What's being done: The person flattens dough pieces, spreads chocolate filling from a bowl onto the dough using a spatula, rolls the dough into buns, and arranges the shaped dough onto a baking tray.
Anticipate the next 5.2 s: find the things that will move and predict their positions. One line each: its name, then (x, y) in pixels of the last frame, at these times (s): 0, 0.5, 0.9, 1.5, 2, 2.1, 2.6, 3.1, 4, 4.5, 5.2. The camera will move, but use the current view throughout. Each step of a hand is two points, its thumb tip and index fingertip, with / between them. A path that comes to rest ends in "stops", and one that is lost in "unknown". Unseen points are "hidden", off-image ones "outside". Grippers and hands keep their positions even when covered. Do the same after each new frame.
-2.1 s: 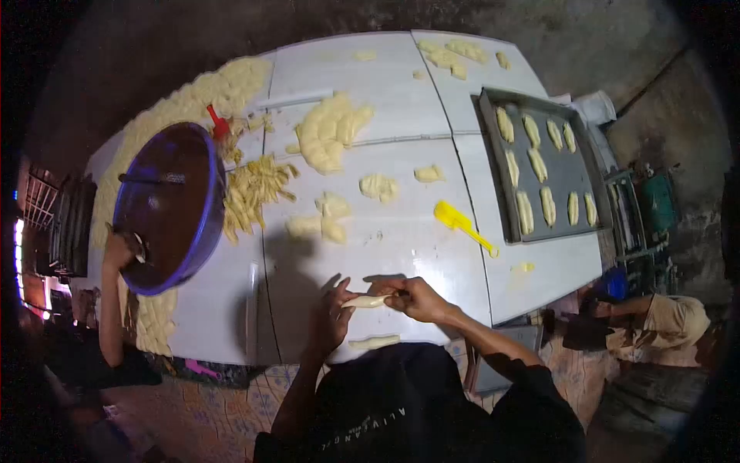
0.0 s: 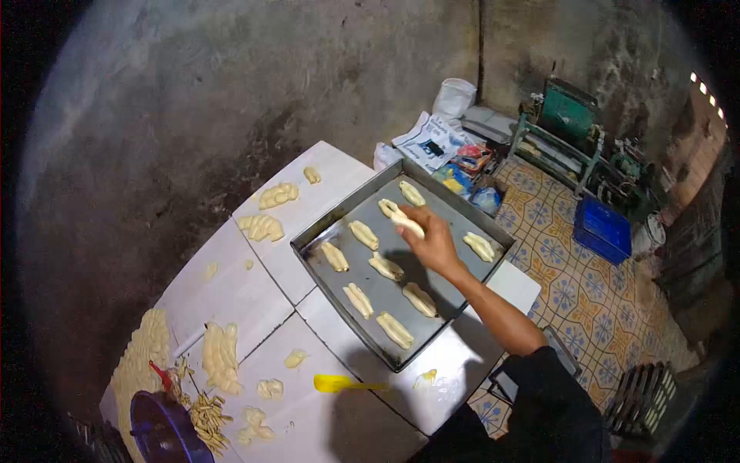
white rolling pin: outside outside outside outside outside outside outside outside outside outside (296, 446)
pale dough piece: (265, 430) (265, 430) (265, 430) (265, 430) (265, 430) (265, 430) (266, 441) outside (313, 457) (306, 455) (306, 455)

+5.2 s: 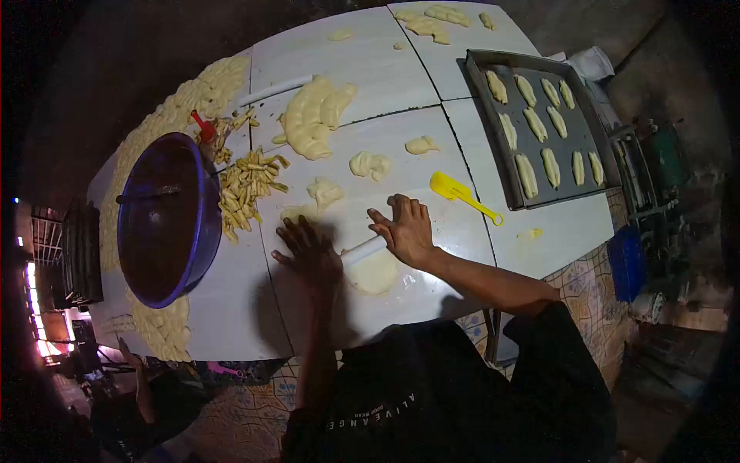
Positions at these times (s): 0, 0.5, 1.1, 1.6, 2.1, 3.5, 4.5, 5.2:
yellow plastic scoop: (461, 194) (461, 194) (461, 194) (453, 192) (192, 242) (374, 265) hidden (453, 218)
white rolling pin: (362, 250) (358, 231) (372, 224) (278, 286) (269, 322) (259, 331) (260, 330) (260, 302)
left hand: (325, 235)/(299, 216) (328, 246)/(318, 226) (337, 206)/(308, 182) (288, 293)/(269, 271) (279, 325)/(260, 313) (264, 329)/(245, 317) (264, 327)/(245, 317) (268, 298)/(250, 288)
right hand: (377, 225)/(374, 209) (385, 232)/(381, 213) (403, 189)/(404, 174) (454, 202)/(464, 189) (193, 244)/(200, 242) (394, 283)/(379, 268) (271, 191)/(275, 190) (359, 254)/(354, 249)

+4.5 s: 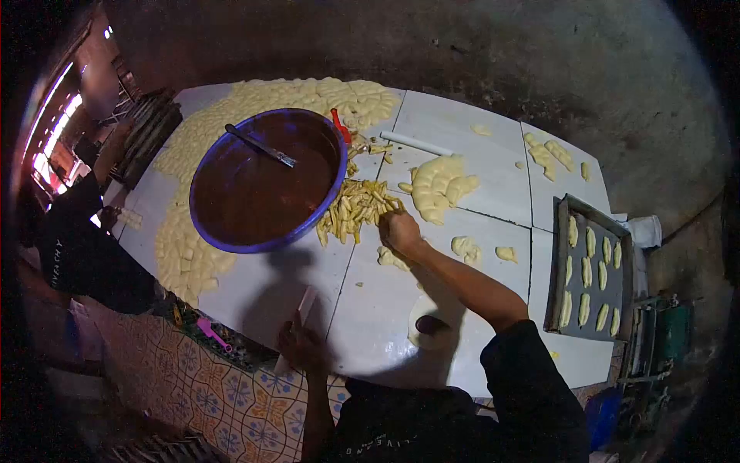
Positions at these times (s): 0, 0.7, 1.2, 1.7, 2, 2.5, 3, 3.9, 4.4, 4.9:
white rolling pin: (296, 328) (319, 305) stops
pale dough piece: (430, 323) (430, 323) (429, 321) (431, 316) (434, 315) (431, 285) (432, 294) (418, 370) stops
pale dough piece: (424, 250) (424, 250) (424, 250) (424, 250) (424, 250) (424, 250) (424, 250) (429, 262) (467, 327) (406, 329)
left hand: (304, 327)/(294, 309) (332, 306)/(323, 289) (414, 349)/(419, 338) (420, 324)/(424, 320) (425, 333)/(435, 318) (433, 280)/(418, 255) (423, 298)/(426, 276) (391, 319)/(394, 306) (459, 341)/(454, 328) (415, 332)/(410, 296)
right hand: (384, 224)/(386, 225) (430, 312)/(427, 306) (435, 335)/(433, 331) (447, 326)/(443, 319) (440, 333)/(440, 321) (441, 283)/(455, 264) (445, 301)/(444, 288) (438, 276)/(442, 268) (498, 323)/(499, 318) (484, 345)/(488, 334)

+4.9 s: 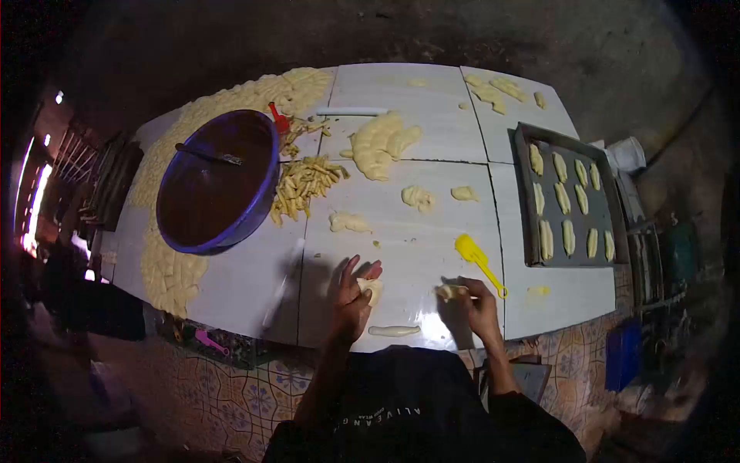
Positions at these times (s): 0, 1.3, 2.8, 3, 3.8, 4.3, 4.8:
yellow plastic scoop: (478, 259) (478, 259) (478, 259) (465, 242) (247, 201) (241, 205) (397, 287)
white rolling pin: (282, 284) (282, 284) (388, 237) (376, 238) (275, 319) stops
pale dough piece: (369, 289) (388, 275) stops
left hand: (372, 289)/(359, 253) (387, 286)/(365, 251) (376, 202)/(361, 176) (391, 241)/(405, 213) (285, 315)/(272, 293) (277, 308)/(267, 297) (281, 310)/(273, 301)
right hand: (453, 290)/(456, 279) (407, 289)/(405, 269) (413, 213)/(418, 201) (464, 235)/(471, 227) (259, 192)/(260, 189) (241, 192)/(238, 196) (410, 295)/(393, 280)

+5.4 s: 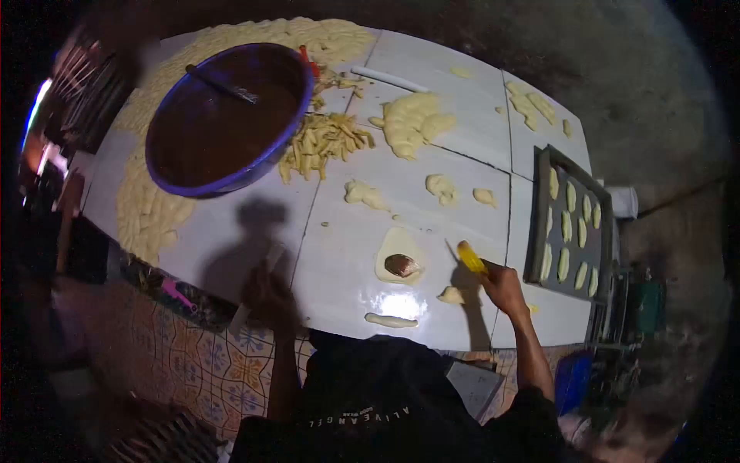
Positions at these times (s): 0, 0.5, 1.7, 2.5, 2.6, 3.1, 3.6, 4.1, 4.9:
yellow plastic scoop: (473, 260) (497, 254) stops
white rolling pin: (257, 287) (258, 293) (272, 253) (281, 238) stops
pale dough piece: (399, 257) (399, 257) (399, 257) (398, 249) (397, 251) (401, 249) (404, 244) (404, 227) (392, 315)
left hand: (275, 274)/(266, 263) (264, 276)/(255, 261) (309, 242)/(307, 222) (387, 258)/(391, 256) (385, 258)/(392, 251) (394, 264)/(394, 247) (401, 222)/(388, 193) (397, 233)/(396, 198) (378, 326)/(397, 301)
right hand: (478, 273)/(479, 262) (272, 257)/(266, 245) (398, 255)/(394, 247) (411, 266)/(408, 255) (412, 263)/(407, 253) (413, 262)/(418, 247) (420, 215)/(431, 196) (418, 228)/(420, 212) (404, 329)/(405, 303)

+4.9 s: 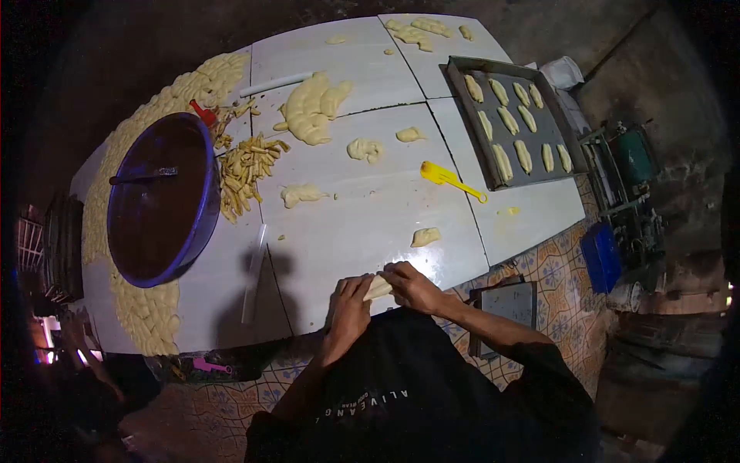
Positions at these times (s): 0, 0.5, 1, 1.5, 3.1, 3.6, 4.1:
empty metal baking tray: (505, 313) (505, 313) (505, 313) (505, 313) hidden (517, 321) (549, 306)
pale dough piece: (379, 291) (355, 267) (489, 165) (542, 123) stops
pale dough piece: (377, 284) (354, 263) (487, 163) (543, 122) stops
left hand: (370, 299)/(371, 269) (338, 282)/(324, 260) (329, 282)/(319, 272) (484, 215)/(469, 209) unknown
right hand: (395, 290)/(381, 267) (358, 273)/(348, 253) (517, 161)/(502, 155) (554, 132)/(561, 123) unknown

